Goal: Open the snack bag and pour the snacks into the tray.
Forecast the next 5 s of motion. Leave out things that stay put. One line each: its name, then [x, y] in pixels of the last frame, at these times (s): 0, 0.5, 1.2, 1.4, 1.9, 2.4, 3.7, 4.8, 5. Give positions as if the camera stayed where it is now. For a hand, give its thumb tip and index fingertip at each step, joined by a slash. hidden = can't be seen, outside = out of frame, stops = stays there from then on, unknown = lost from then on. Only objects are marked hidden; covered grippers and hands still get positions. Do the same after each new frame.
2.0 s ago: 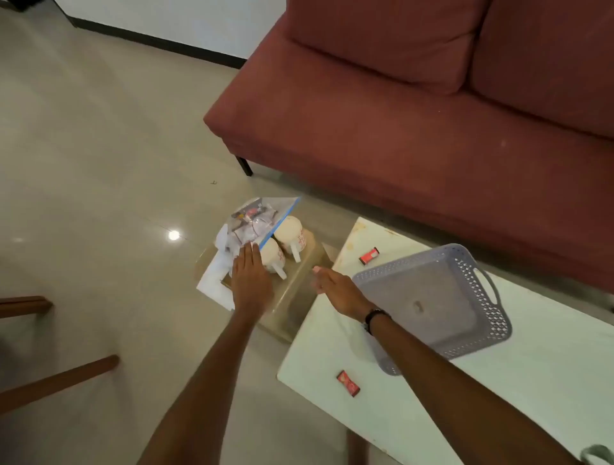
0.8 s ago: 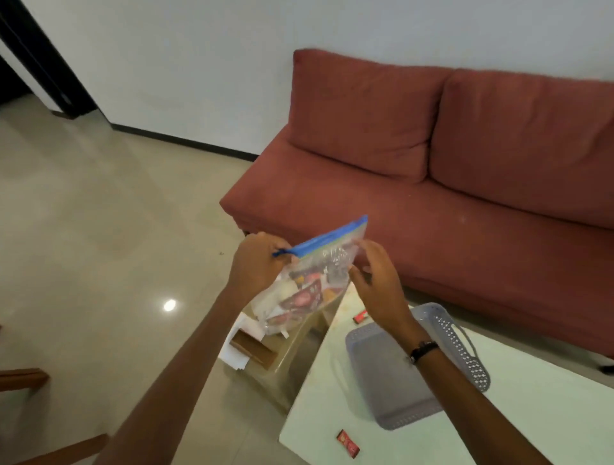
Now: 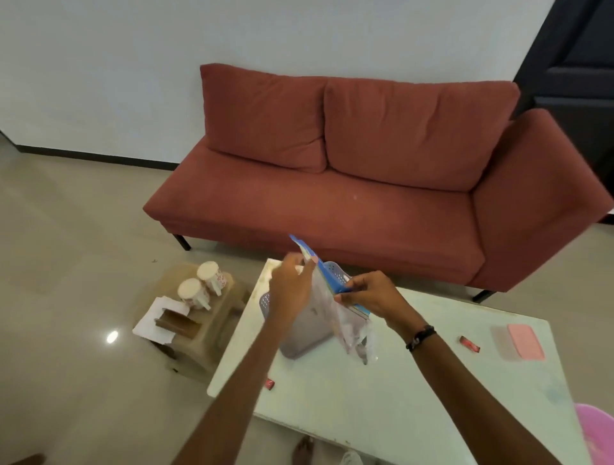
clear zip bag with blue seal: [341, 309] [354, 357] [336, 340] [331, 352] [345, 327] [335, 366] [341, 347] [342, 388] [342, 390]
left hand: [314, 259]/[310, 268] [352, 325]/[354, 329] [349, 321]/[343, 321] [353, 321]/[344, 328] [349, 321]/[336, 328] [340, 340]/[345, 357] [342, 347]/[347, 367] [344, 356]/[347, 378] [343, 358]/[344, 381]
right hand: [335, 301]/[336, 298] [343, 335]/[360, 334] [346, 326]/[339, 330] [341, 337]/[337, 338] [332, 355]/[334, 359] [342, 344]/[343, 355] [342, 342]/[342, 361] [342, 373]/[346, 383] [341, 369]/[342, 393]

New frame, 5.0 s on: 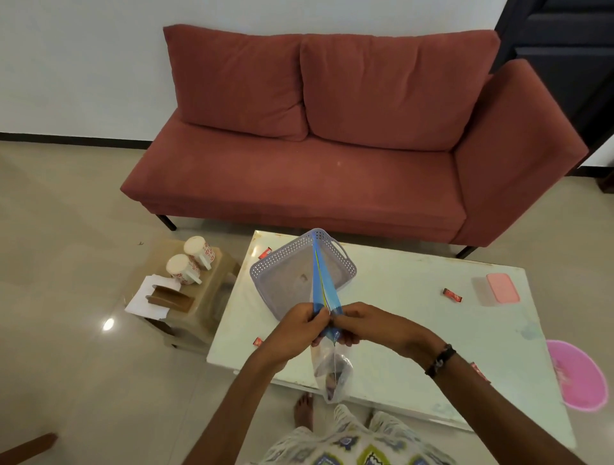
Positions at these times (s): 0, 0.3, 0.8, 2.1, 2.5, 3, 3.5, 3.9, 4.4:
clear zip bag with blue seal: [330, 336] [325, 310] [327, 304] [327, 317] [313, 332] [320, 334] [295, 325] [265, 308] [277, 243]
red and yellow snack packet: hidden hidden hidden hidden hidden hidden hidden [268, 278] [305, 174]
left hand: [328, 306]/[330, 325] [320, 290]/[329, 303] [330, 299]/[328, 318] [313, 285]/[306, 283] [297, 281]/[290, 279] [282, 284]/[288, 301] [251, 287]/[260, 298] [236, 266]/[242, 273] [243, 225]/[249, 237]
right hand: [327, 315]/[329, 336] [331, 296]/[328, 309] [328, 287]/[339, 297] [341, 286]/[349, 285] [330, 285]/[335, 290] [311, 318]/[321, 328] [284, 314]/[290, 318] [285, 259]/[289, 264] [326, 162]/[330, 166]

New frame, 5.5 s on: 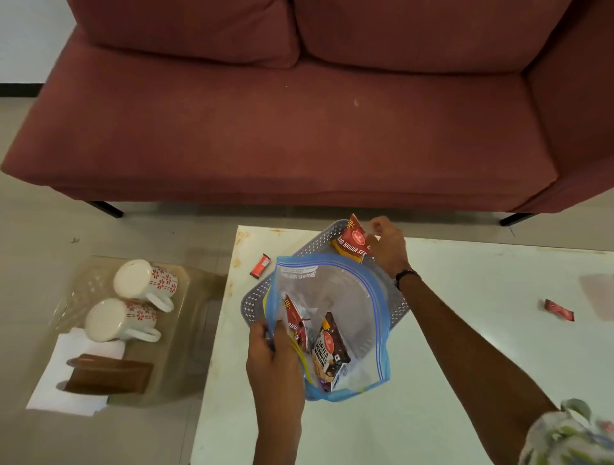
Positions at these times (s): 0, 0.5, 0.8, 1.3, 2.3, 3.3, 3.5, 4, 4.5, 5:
clear zip bag with blue seal: [331, 324] [373, 407] outside outside [346, 362] [376, 422] [360, 428] [314, 368] [312, 356] [314, 342]
dark salted peanuts packet: [329, 351] [357, 417] [354, 416] [344, 408] [382, 280] stops
red and yellow snack packet: [296, 323] [316, 375] [325, 433] [324, 403] [321, 360] [308, 367] [306, 368] [349, 287] [361, 276] [357, 279]
left hand: [278, 315]/[287, 329] [305, 393]/[312, 403] outside/[315, 446] [289, 457]/[286, 459] [298, 349]/[287, 348] [319, 408]/[302, 408] [299, 420]/[284, 414] [263, 370]/[250, 367] [266, 355]/[254, 352] [271, 340]/[259, 335]
right hand: [368, 235]/[371, 229] [364, 370]/[362, 361] [348, 400]/[355, 376] [368, 400]/[371, 408] [394, 257]/[393, 261] [321, 362]/[324, 362] [298, 374]/[312, 380] [385, 270]/[365, 248] [376, 260]/[368, 256] [370, 265]/[367, 254]

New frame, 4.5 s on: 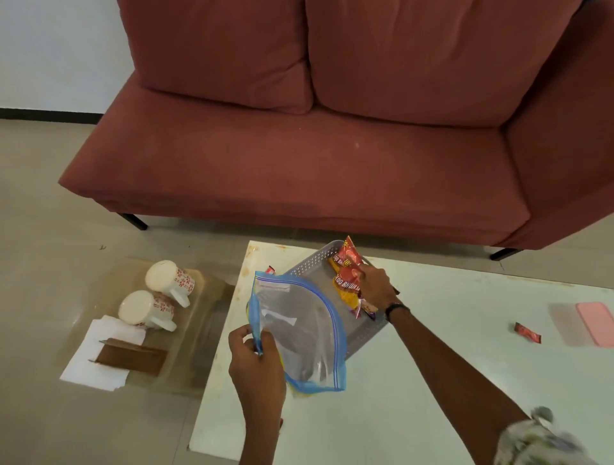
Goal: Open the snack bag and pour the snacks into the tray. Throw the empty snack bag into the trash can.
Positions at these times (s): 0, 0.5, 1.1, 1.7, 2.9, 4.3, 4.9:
clear zip bag with blue seal: [299, 331] [301, 319] [343, 327] outside outside outside outside
left hand: [265, 326]/[256, 325] [270, 317]/[261, 315] [302, 307]/[299, 308] outside outside outside outside
right hand: [360, 272]/[355, 269] [357, 278]/[356, 270] [369, 378]/[376, 342] outside outside outside outside

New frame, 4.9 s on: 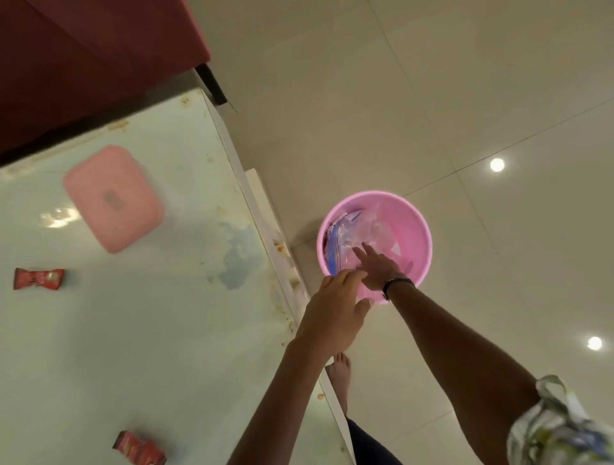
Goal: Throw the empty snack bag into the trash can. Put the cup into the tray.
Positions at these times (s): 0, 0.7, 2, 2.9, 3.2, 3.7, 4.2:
clear zip bag with blue seal: [363, 242] [345, 270] hidden hidden hidden hidden hidden
left hand: [370, 293]/[367, 266] [207, 344]/[217, 310] unknown
right hand: [356, 268]/[353, 246] [294, 305]/[279, 303] unknown

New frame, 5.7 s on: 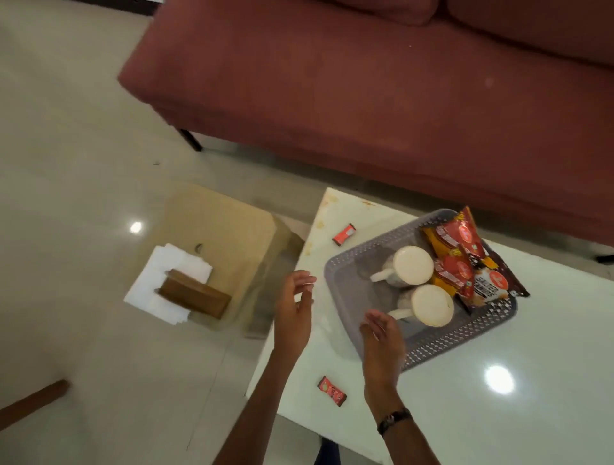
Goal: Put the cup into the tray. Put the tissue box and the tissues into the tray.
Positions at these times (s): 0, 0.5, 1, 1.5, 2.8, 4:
brown wooden tissue holder: [194, 293] [185, 293] [203, 281] [358, 297] [359, 303] [359, 303]
left hand: [308, 285]/[313, 274] [180, 303]/[160, 302] [205, 299]/[180, 281] [370, 321]/[350, 290] [209, 309]/[192, 299] [155, 307]/[136, 309]
right hand: [362, 325]/[366, 313] [185, 289]/[185, 273] [209, 288]/[204, 273] [375, 310]/[368, 293] [246, 273]/[240, 261] [184, 260]/[189, 247]

